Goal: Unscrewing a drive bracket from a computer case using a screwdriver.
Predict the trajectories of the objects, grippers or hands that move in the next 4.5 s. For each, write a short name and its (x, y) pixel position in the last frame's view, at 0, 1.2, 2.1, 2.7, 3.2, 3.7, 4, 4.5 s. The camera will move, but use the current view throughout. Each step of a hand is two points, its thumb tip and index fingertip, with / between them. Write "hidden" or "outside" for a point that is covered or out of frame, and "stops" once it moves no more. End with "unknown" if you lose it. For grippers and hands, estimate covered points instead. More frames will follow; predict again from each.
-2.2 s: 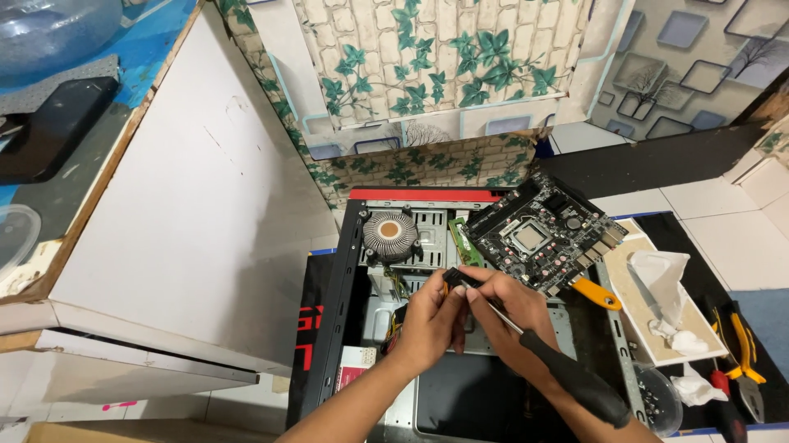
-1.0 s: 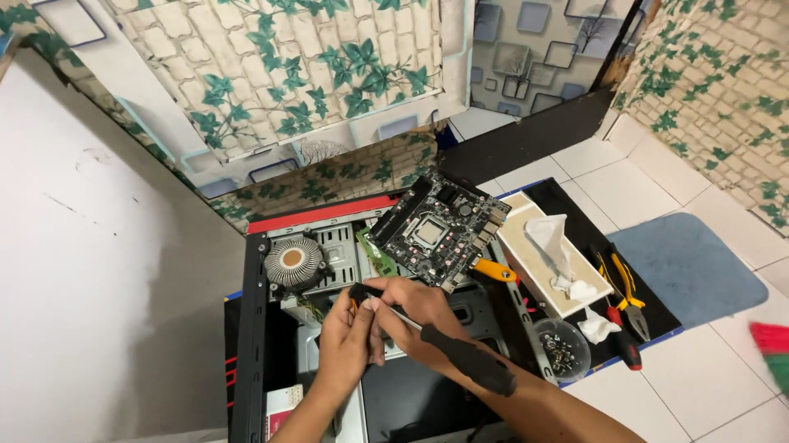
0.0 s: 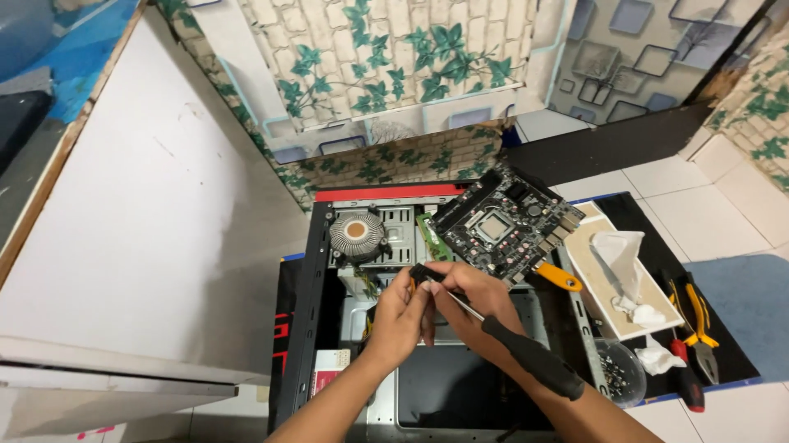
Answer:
right hand: (433, 293)/(446, 301) (432, 291)/(444, 297) (439, 286)/(445, 293) (434, 278)/(442, 300) (434, 288)/(445, 297) (435, 287)/(433, 282) (435, 290)/(445, 298) (435, 287)/(439, 290)

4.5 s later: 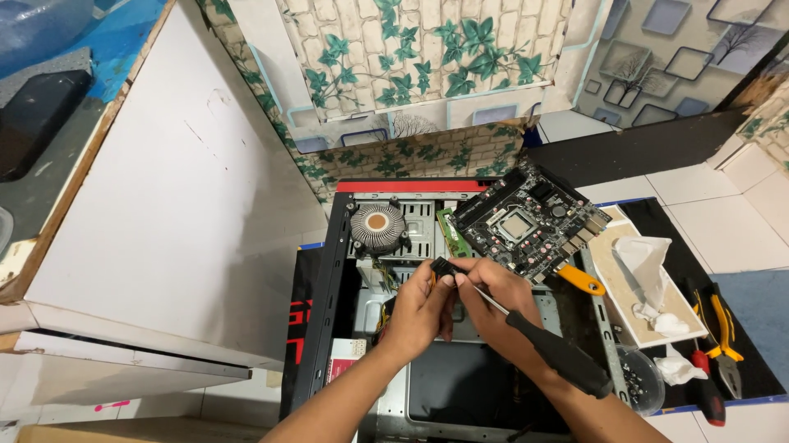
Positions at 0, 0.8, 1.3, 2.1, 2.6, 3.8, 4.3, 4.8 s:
black-handled screwdriver: (531, 332) (545, 325) (536, 336) stops
right hand: (458, 284)/(461, 287) (464, 282)/(474, 297) (460, 289)/(471, 298) (458, 288)/(461, 291) (459, 287)/(454, 279) (458, 273)/(463, 299) stops

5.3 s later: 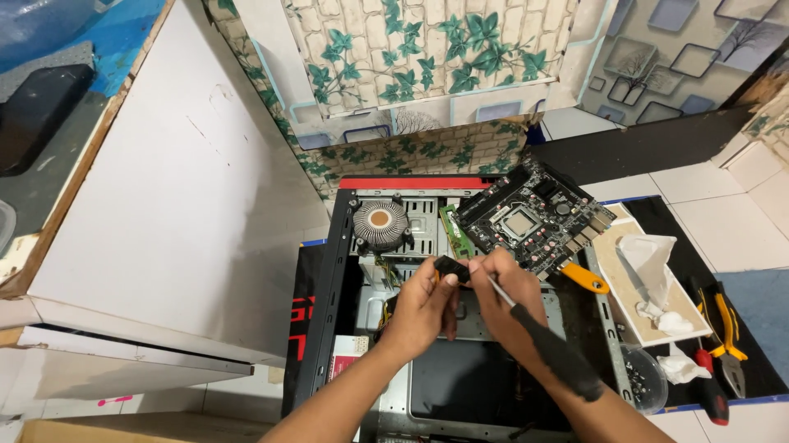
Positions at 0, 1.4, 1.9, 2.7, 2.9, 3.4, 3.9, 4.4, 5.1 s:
black-handled screwdriver: (534, 329) (546, 328) (544, 328) (549, 334) (548, 333) (547, 329) (546, 330) (574, 318) (551, 331)
right hand: (474, 260)/(482, 288) (464, 272)/(475, 300) (463, 271)/(474, 300) (464, 274)/(474, 298) (464, 270)/(472, 296) (469, 270)/(475, 299) (469, 269)/(477, 297) (490, 254)/(492, 280) (468, 270)/(478, 293)

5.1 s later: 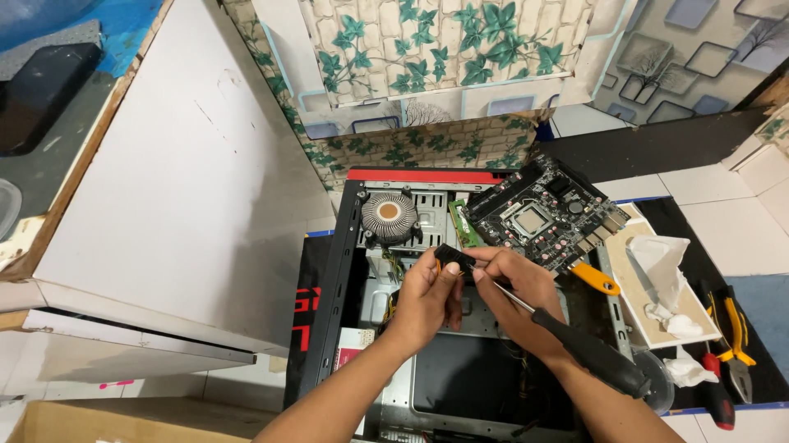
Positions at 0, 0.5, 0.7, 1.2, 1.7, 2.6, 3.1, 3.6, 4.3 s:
black-handled screwdriver: (560, 330) (560, 330) (563, 326) (569, 322) (566, 324) (574, 319) (564, 333) stops
black power connector with wires: (454, 257) (454, 258) (453, 256) (456, 259) (452, 257) (448, 274) (452, 282) stops
left hand: (452, 261)/(461, 271) (450, 263)/(463, 269) (449, 261)/(460, 268) (452, 263)/(463, 275) (450, 260)/(460, 273) (426, 254)/(457, 284) (438, 261)/(468, 290) (442, 259)/(471, 291) (441, 262)/(474, 287)

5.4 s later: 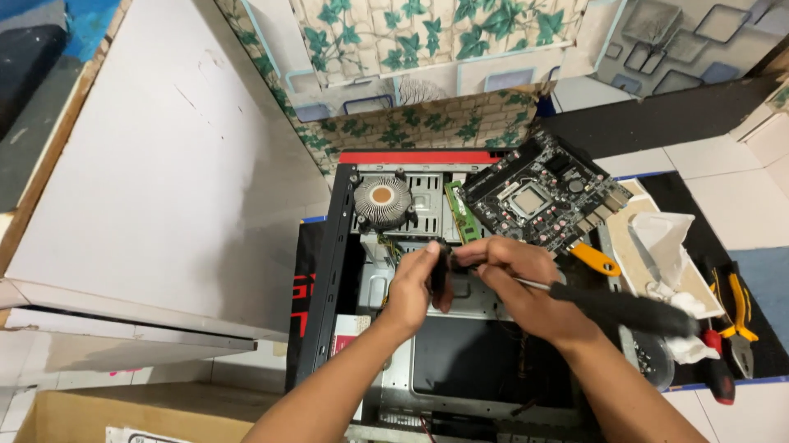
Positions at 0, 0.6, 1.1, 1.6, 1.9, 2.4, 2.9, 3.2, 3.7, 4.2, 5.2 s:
black-handled screwdriver: (578, 298) (555, 327) (558, 323) (562, 318) (563, 317) (554, 328) (559, 324) (557, 322) (565, 315) (561, 319) (557, 315)
left hand: (428, 245)/(459, 271) (427, 244)/(449, 287) (427, 247)/(451, 288) (430, 247)/(451, 292) (430, 247)/(451, 292) (432, 247)/(453, 293) (431, 246)/(456, 287) (428, 243)/(456, 281) (430, 243)/(461, 274) (428, 240)/(454, 280) (426, 240)/(453, 273)
right hand: (482, 258)/(497, 286) (457, 270)/(469, 294) (458, 273)/(471, 296) (463, 268)/(473, 290) (462, 268)/(472, 290) (460, 271)/(473, 292) (460, 274)/(473, 295) (460, 274)/(472, 297) (460, 278)/(475, 302) (459, 280)/(472, 303) (454, 286)/(474, 309)

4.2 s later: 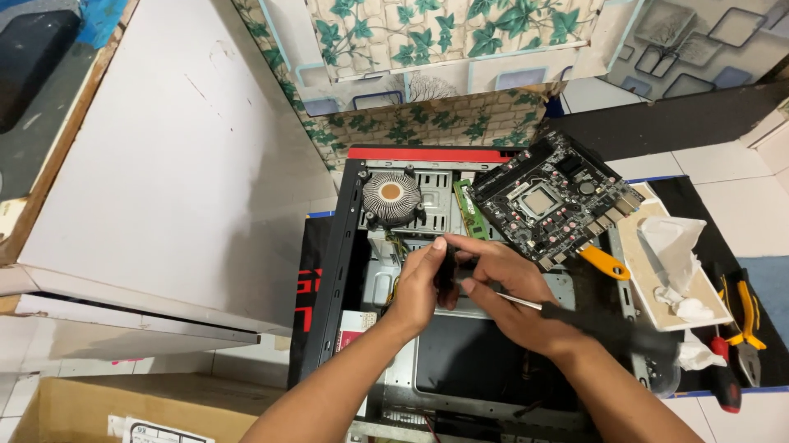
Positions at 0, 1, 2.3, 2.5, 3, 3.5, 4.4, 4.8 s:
black-handled screwdriver: (570, 317) (565, 313) (561, 327) (551, 336) (537, 350) (581, 321) (583, 285) (551, 281)
black power connector with wires: (446, 267) (443, 267) (442, 260) (440, 257) (440, 257) (448, 266) (460, 280) (424, 260)
left hand: (435, 236)/(461, 276) (432, 236)/(459, 269) (426, 232)/(462, 249) (422, 227)/(452, 260) (421, 229)/(446, 264) (437, 234)/(453, 281) (456, 264)/(457, 297) (420, 230)/(433, 269)
right hand: (466, 277)/(479, 300) (461, 282)/(481, 306) (462, 280)/(476, 299) (457, 281)/(473, 298) (451, 280)/(468, 295) (501, 244)/(500, 265) (478, 275)/(492, 297) (474, 294)/(467, 309)

